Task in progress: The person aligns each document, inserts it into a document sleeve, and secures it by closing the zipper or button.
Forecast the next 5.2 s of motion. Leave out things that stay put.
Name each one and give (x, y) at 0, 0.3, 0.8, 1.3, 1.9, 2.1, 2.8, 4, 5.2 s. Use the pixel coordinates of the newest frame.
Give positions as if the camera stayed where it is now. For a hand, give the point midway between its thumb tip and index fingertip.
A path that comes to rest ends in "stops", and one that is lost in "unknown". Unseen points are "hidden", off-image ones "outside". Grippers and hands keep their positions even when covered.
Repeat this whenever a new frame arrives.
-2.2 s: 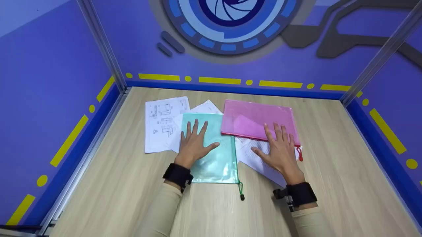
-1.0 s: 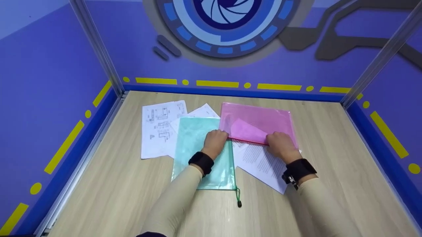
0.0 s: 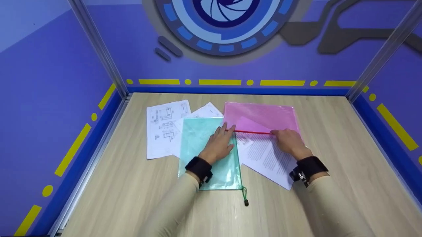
pink zipper document sleeve: (262, 120) (262, 122) (274, 93) (237, 132) (228, 133) (226, 133) (220, 137) (214, 140) (213, 139)
left hand: (236, 137) (241, 138) (248, 140) (245, 160) (236, 151) (236, 145) (235, 148) (233, 150) (230, 157)
right hand: (275, 137) (280, 135) (279, 123) (253, 141) (241, 150) (235, 152) (233, 157) (233, 156) (238, 154)

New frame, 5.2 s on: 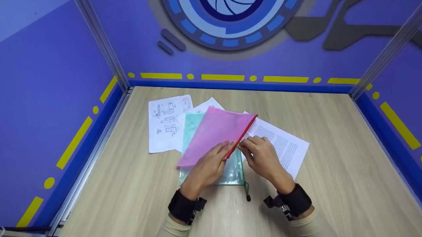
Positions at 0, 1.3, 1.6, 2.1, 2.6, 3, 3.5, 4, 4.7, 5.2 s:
pink zipper document sleeve: (217, 134) (241, 124) (244, 123) (254, 124) stops
left hand: (233, 152) (230, 139) (229, 134) (237, 136) (236, 135) (234, 134) (234, 134) (233, 134) (230, 132) (230, 132)
right hand: (241, 150) (248, 137) (254, 133) (256, 133) (259, 132) (262, 131) (263, 130) (265, 130) (270, 128) (273, 127)

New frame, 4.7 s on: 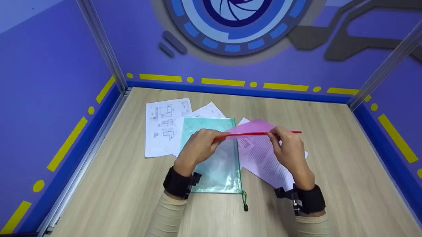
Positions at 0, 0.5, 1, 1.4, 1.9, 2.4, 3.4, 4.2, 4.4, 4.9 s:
pink zipper document sleeve: (252, 132) (253, 132) (251, 132) (248, 132) (244, 132) (238, 131) (232, 124) (243, 128) (259, 132) (271, 130)
left hand: (230, 140) (229, 139) (227, 138) (224, 137) (219, 134) (212, 130) (196, 120) (210, 124) (223, 129) (237, 137)
right hand: (270, 137) (274, 136) (276, 135) (278, 134) (278, 135) (280, 134) (288, 131) (280, 137) (267, 143) (276, 132)

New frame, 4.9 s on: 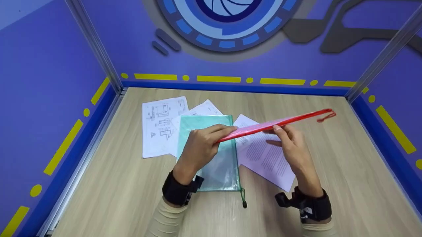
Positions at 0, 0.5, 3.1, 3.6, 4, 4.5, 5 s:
pink zipper document sleeve: (267, 126) (282, 108) (206, 138) (207, 145) (207, 145) (205, 146) (201, 146)
left hand: (233, 135) (254, 153) (215, 139) (232, 146) (234, 147) (232, 148) (224, 144)
right hand: (272, 128) (272, 124) (219, 151) (228, 155) (228, 157) (229, 153) (263, 139)

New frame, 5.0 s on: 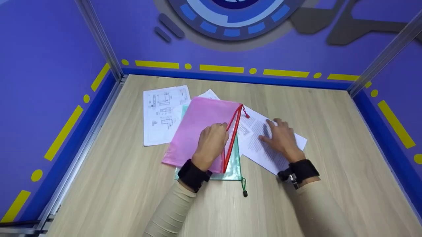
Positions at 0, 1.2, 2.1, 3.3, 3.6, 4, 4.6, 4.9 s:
white printed text document: (270, 140) (266, 146) (293, 120) (303, 95) (304, 94) (305, 94) (303, 94) (302, 95)
right hand: (265, 131) (276, 131) (319, 121) (328, 105) stops

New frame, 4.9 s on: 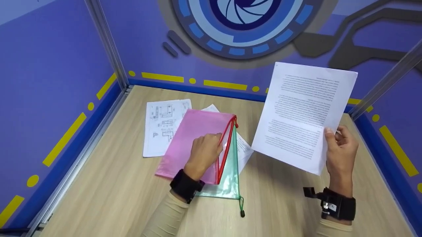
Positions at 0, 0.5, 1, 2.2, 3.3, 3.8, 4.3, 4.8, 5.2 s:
white printed text document: (303, 117) (303, 117) (304, 117) (304, 116) (264, 128) (259, 133) (257, 140) (254, 143) (253, 143)
left hand: (223, 145) (223, 145) (223, 145) (226, 142) (221, 130) (219, 129) (221, 129) stops
right hand: (328, 128) (329, 128) (329, 128) (328, 128) (290, 133) (285, 135) (280, 140) (277, 144) (274, 144)

